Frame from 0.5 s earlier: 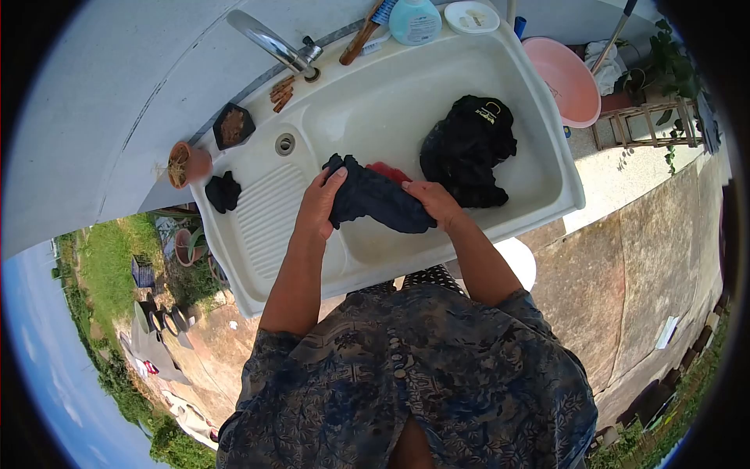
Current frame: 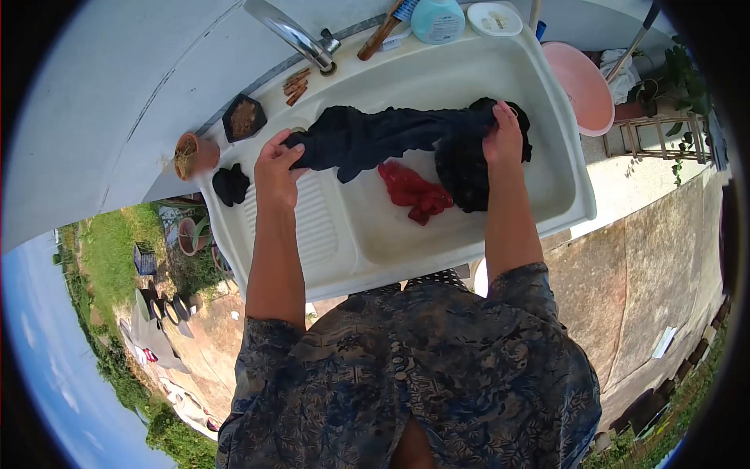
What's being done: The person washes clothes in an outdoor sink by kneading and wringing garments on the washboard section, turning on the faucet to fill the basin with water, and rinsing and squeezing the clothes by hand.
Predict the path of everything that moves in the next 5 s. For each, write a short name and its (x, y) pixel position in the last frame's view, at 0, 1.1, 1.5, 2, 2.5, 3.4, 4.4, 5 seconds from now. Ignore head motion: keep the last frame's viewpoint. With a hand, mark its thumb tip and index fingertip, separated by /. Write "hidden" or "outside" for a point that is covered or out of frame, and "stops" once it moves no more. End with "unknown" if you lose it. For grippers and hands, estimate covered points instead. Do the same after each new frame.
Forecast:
dark navy garment: (381, 132) (388, 147) (391, 137) (388, 144) (377, 138) (387, 143) (412, 151) (438, 145)
left hand: (308, 154)/(298, 137) (358, 140)/(382, 133) (363, 130)/(378, 124) (351, 165)/(353, 165) (357, 130)/(394, 125) (351, 163)/(359, 170) (385, 130)/(414, 131) (412, 131)/(435, 125)
right hand: (501, 107)/(500, 100) (358, 187)/(363, 179) (402, 103)/(417, 108) (428, 158)/(427, 145) (391, 186)/(379, 174) (420, 168)/(414, 157) (421, 117)/(409, 121) (450, 97)/(432, 102)

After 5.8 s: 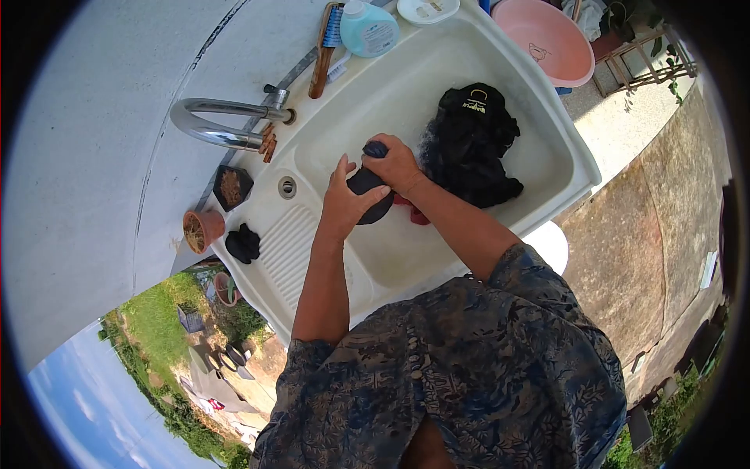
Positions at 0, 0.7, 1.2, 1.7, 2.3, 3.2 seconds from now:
dark navy garment: (369, 185) (355, 198) (386, 189) (395, 189) (376, 191) (391, 226)
left hand: (384, 186)/(349, 158) (332, 198)/(323, 174) (416, 234)/(427, 222) (343, 165)/(319, 150) (388, 207)/(398, 186) (400, 235)/(404, 207)
right hand: (359, 160)/(365, 147) (361, 167)/(359, 161) (362, 209)/(353, 207) (367, 167)/(360, 165) (355, 125)/(351, 121) (353, 195)/(354, 179)

